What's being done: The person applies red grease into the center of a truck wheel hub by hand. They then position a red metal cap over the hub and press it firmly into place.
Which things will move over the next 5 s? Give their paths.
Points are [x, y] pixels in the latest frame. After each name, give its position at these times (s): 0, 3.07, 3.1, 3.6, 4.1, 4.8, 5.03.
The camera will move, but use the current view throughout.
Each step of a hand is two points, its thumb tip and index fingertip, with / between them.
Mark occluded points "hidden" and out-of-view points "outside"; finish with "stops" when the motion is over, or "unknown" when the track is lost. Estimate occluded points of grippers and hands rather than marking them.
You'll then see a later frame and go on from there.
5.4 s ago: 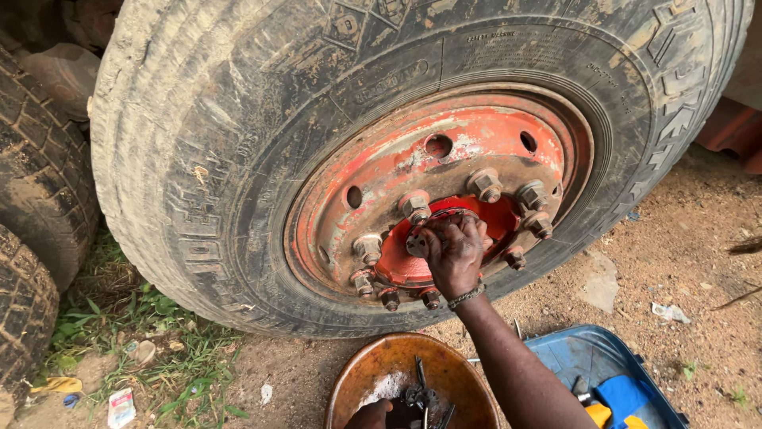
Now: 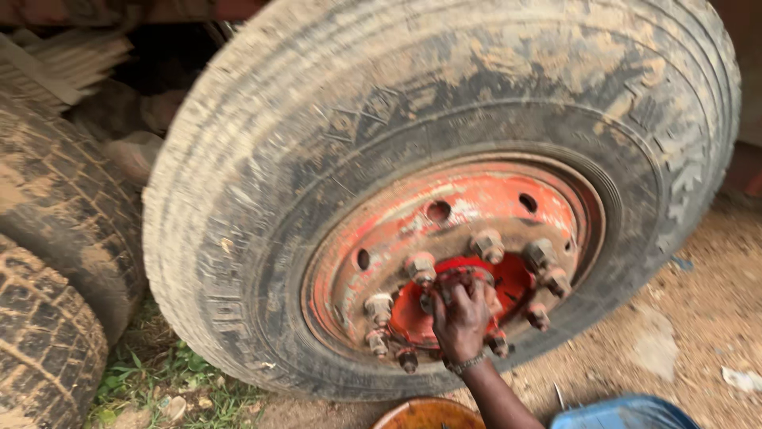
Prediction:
right hand: [433, 287]/[443, 281] [435, 284]/[440, 279] [435, 284]/[440, 279] [437, 283]/[443, 276] [436, 284]/[441, 279] [427, 294]/[429, 281] [425, 317]/[432, 304]

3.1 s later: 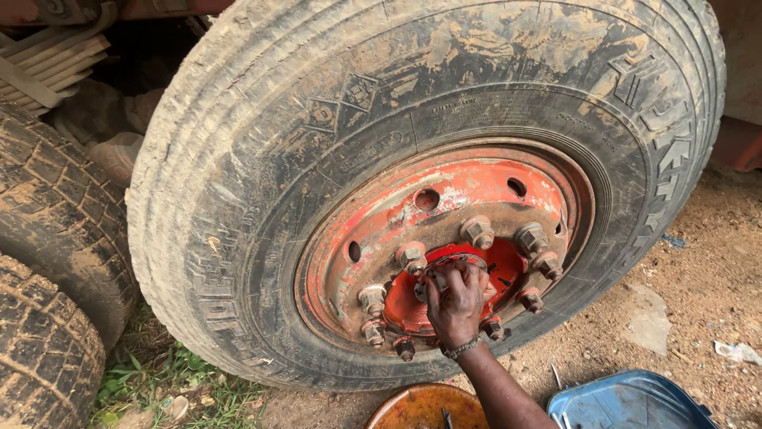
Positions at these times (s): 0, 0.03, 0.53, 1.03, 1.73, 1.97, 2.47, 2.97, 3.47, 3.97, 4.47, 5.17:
small metal bolt: hidden hidden hidden hidden hidden hidden hidden hidden [485, 353] [428, 359] [408, 304] [403, 301]
right hand: [429, 276]/[434, 271] [429, 276]/[434, 271] [431, 275]/[437, 267] [430, 276]/[435, 271] [422, 286]/[424, 273] [422, 309]/[428, 296] outside [563, 422]/[563, 421] [486, 359]/[485, 352] [432, 364]/[431, 354] [544, 391]/[545, 369] [532, 413]/[532, 390]

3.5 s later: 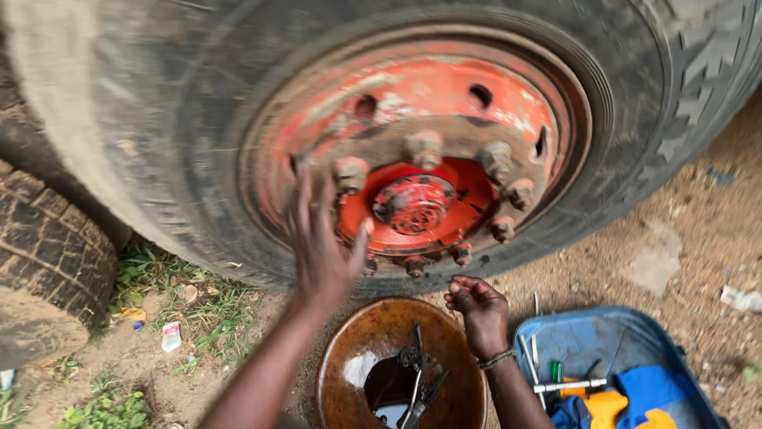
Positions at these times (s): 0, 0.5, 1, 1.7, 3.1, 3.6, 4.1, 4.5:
small metal bolt: [456, 284] [376, 281] [384, 224] [376, 220] stops
left hand: [365, 229]/[327, 190] [372, 278]/[380, 282] [380, 222]/[388, 227] [376, 213]/[387, 219] [378, 218]/[383, 222] [376, 220]/[379, 220] [376, 220]/[371, 220] [375, 217]/[383, 222]
right hand: [456, 289]/[456, 282] [376, 286]/[376, 276] [496, 329]/[504, 308] [482, 346]/[491, 326] [484, 353]/[494, 334] unknown

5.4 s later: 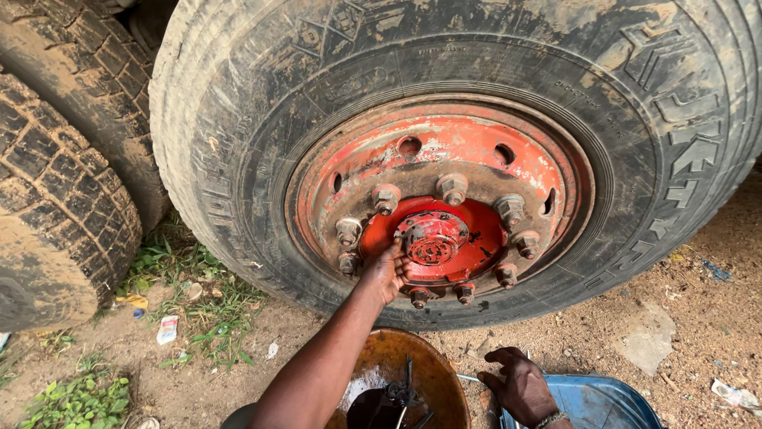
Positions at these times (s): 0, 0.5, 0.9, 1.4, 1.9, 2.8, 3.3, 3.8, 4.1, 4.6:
right hand: [480, 374]/[489, 361] [482, 377]/[490, 363] [480, 382]/[489, 368] [482, 385]/[490, 371] [482, 386]/[489, 372] [481, 388]/[487, 370] stops

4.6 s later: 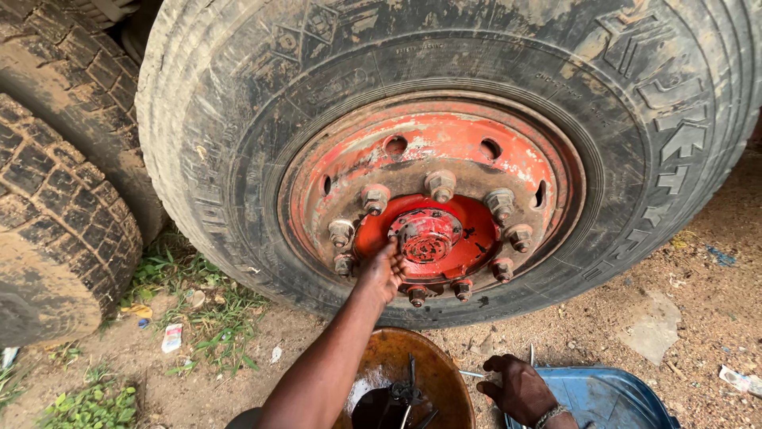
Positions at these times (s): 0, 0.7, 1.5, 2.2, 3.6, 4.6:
left hand: [394, 240]/[399, 245] [388, 241]/[392, 244] [401, 254]/[404, 261] [411, 261]/[413, 264] stops

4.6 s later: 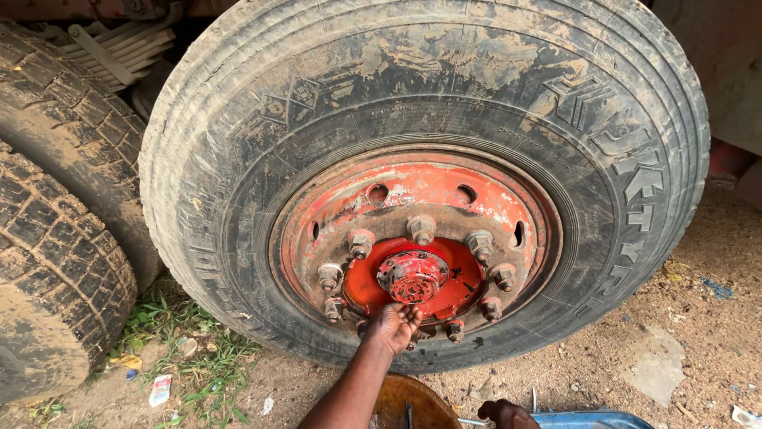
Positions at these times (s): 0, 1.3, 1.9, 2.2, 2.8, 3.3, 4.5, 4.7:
left hand: [405, 302]/[408, 306] [405, 302]/[409, 305] [404, 306]/[403, 310] [400, 300]/[407, 305] [398, 301]/[397, 305] [380, 281]/[386, 283] stops
right hand: [485, 417]/[482, 409] outside/[482, 415] outside/[483, 412] outside/[483, 409] outside/[487, 407] stops

